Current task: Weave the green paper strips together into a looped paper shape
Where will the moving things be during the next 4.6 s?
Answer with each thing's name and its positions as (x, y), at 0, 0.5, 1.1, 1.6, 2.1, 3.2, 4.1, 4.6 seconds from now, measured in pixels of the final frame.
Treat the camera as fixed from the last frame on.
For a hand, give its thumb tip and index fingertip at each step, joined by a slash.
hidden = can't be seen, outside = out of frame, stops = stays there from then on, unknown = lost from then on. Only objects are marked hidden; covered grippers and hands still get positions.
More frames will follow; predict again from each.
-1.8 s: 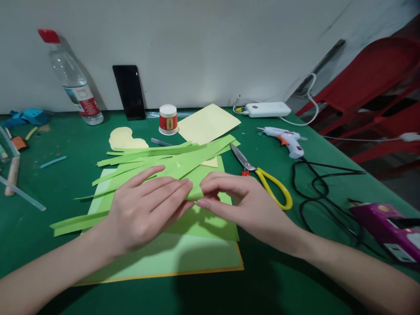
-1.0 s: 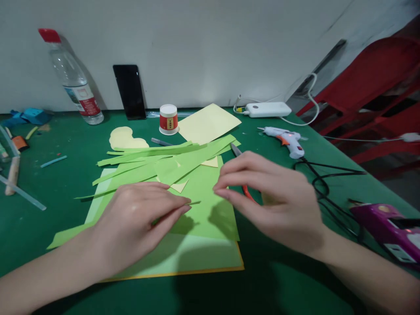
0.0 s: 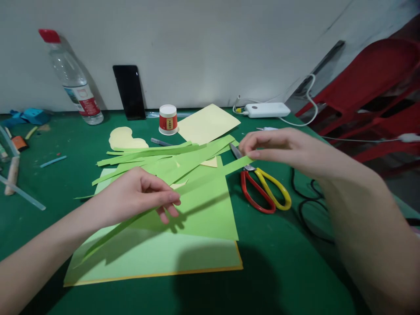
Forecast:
long green paper strip: (178, 196) (170, 233) (181, 205) (216, 186) (221, 206) (228, 189) (239, 195) (222, 207)
left hand: (184, 200)/(183, 216) (199, 226)/(196, 247) (178, 208)/(173, 230) (174, 204)/(171, 219) (190, 205)/(195, 207) (177, 182)/(179, 176) (158, 172)/(160, 177) (188, 204)/(194, 205)
right hand: (242, 156)/(243, 160) (202, 218)/(204, 226) (244, 175)/(247, 180) (227, 181)/(228, 189) (200, 204)/(195, 211) (210, 187)/(204, 194) (214, 186)/(212, 197) (197, 200)/(195, 207)

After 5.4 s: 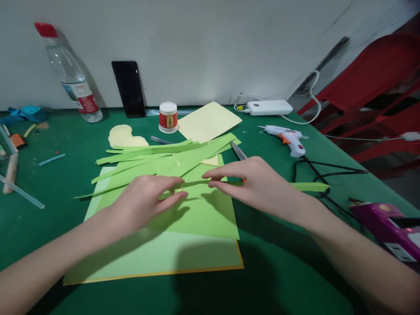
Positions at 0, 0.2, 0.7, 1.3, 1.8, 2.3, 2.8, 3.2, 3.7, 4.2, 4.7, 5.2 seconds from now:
long green paper strip: (228, 181) (207, 188) (209, 200) (197, 185) (196, 212) (194, 198) (195, 207) (194, 215) (192, 220) (196, 206) (201, 193) (197, 209)
left hand: (182, 192)/(183, 184) (183, 200)/(186, 207) (180, 206)/(180, 208) (165, 188)/(165, 196) (186, 212)/(186, 223) (171, 197)/(168, 212) (186, 212)/(185, 204) (193, 210)/(197, 222) (203, 223)/(199, 230) (188, 208)/(177, 218) (156, 199)/(149, 203) (194, 211)/(189, 220)
right hand: (212, 182)/(201, 184) (206, 188)/(198, 193) (197, 201)/(190, 207) (213, 181)/(209, 186) (202, 211)/(199, 217) (214, 201)/(213, 204) (205, 207)/(201, 213) (202, 215)/(200, 219) (200, 222)/(198, 226) (215, 207)/(214, 210) (252, 197)/(263, 198) (198, 201)/(195, 205)

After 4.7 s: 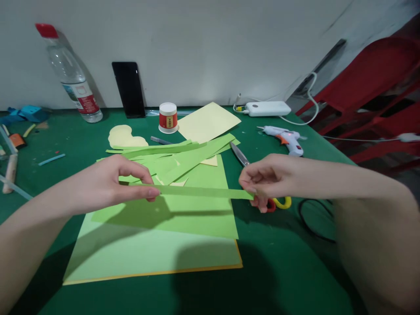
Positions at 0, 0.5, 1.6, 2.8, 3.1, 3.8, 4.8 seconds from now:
long green paper strip: (200, 192) (196, 208) (194, 171) (193, 199) (197, 204) (233, 221) (223, 256)
left hand: (155, 198)/(148, 202) (193, 210)/(188, 219) (165, 178)/(153, 193) (194, 197)/(193, 213) (198, 213)/(182, 225) (208, 307)/(191, 299) (181, 212)/(184, 239)
right hand: (251, 196)/(262, 197) (197, 200)/(194, 204) (246, 164)/(253, 167) (193, 195)/(196, 195) (199, 178)/(205, 181) (224, 136)/(233, 142) (174, 191)/(187, 208)

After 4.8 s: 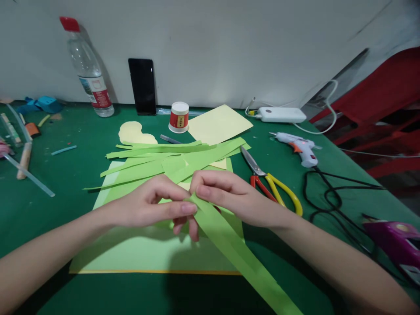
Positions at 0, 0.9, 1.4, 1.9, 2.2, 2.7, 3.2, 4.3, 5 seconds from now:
long green paper strip: (243, 261) (245, 259) (247, 251) (243, 253) (238, 248) (239, 245) (226, 238) (224, 235) (223, 226)
left hand: (198, 211)/(197, 240) (201, 206)/(202, 229) (199, 203)/(202, 226) (204, 202)/(205, 225) (199, 195)/(193, 214) (202, 206)/(199, 225) (198, 191)/(202, 203) (201, 202)/(202, 224) (199, 204)/(196, 229)
right hand: (192, 190)/(203, 208) (194, 193)/(208, 211) (202, 188)/(215, 209) (202, 183)/(217, 204) (200, 180)/(216, 200) (197, 186)/(209, 204) (199, 180)/(213, 199) (198, 178)/(216, 200) (191, 176)/(207, 194)

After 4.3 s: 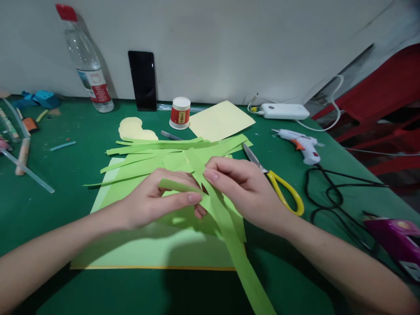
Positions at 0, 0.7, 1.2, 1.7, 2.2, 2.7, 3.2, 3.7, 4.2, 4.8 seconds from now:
long green paper strip: (228, 232) (226, 223) (229, 230) (230, 220) (209, 206) (201, 194) (199, 188) (203, 193) (198, 184) (200, 178)
left hand: (204, 198)/(205, 220) (202, 200)/(199, 226) (204, 202)/(201, 228) (200, 192)/(197, 219) (204, 202)/(198, 227) (203, 198)/(195, 220) (201, 193)/(198, 219) (199, 190)/(194, 214) (202, 193)/(193, 215) (198, 182)/(191, 208)
right hand: (202, 173)/(220, 196) (194, 171)/(211, 190) (194, 183)/(217, 204) (199, 179)/(215, 199) (194, 181)/(212, 201) (196, 179)/(214, 198) (196, 173)/(207, 193) (199, 171)/(210, 193) (195, 177)/(213, 197) (201, 168)/(211, 188)

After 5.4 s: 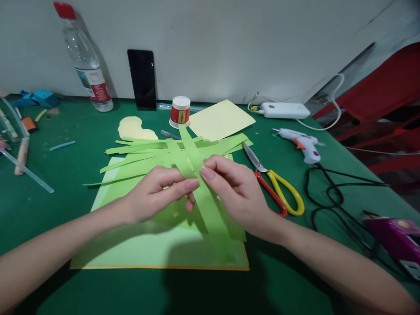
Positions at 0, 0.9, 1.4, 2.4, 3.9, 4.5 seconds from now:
long green paper strip: (200, 182) (204, 182) (201, 179) (197, 181) (196, 177) (192, 175)
left hand: (200, 183)/(193, 210) (198, 176)/(194, 201) (200, 183)/(199, 207) (198, 183)/(172, 204) (193, 181)/(175, 207) (187, 171)/(180, 198)
right hand: (198, 171)/(211, 191) (207, 164)/(217, 186) (201, 169)/(212, 191) (199, 175)/(215, 191) (197, 172)/(212, 192) (195, 178)/(211, 192)

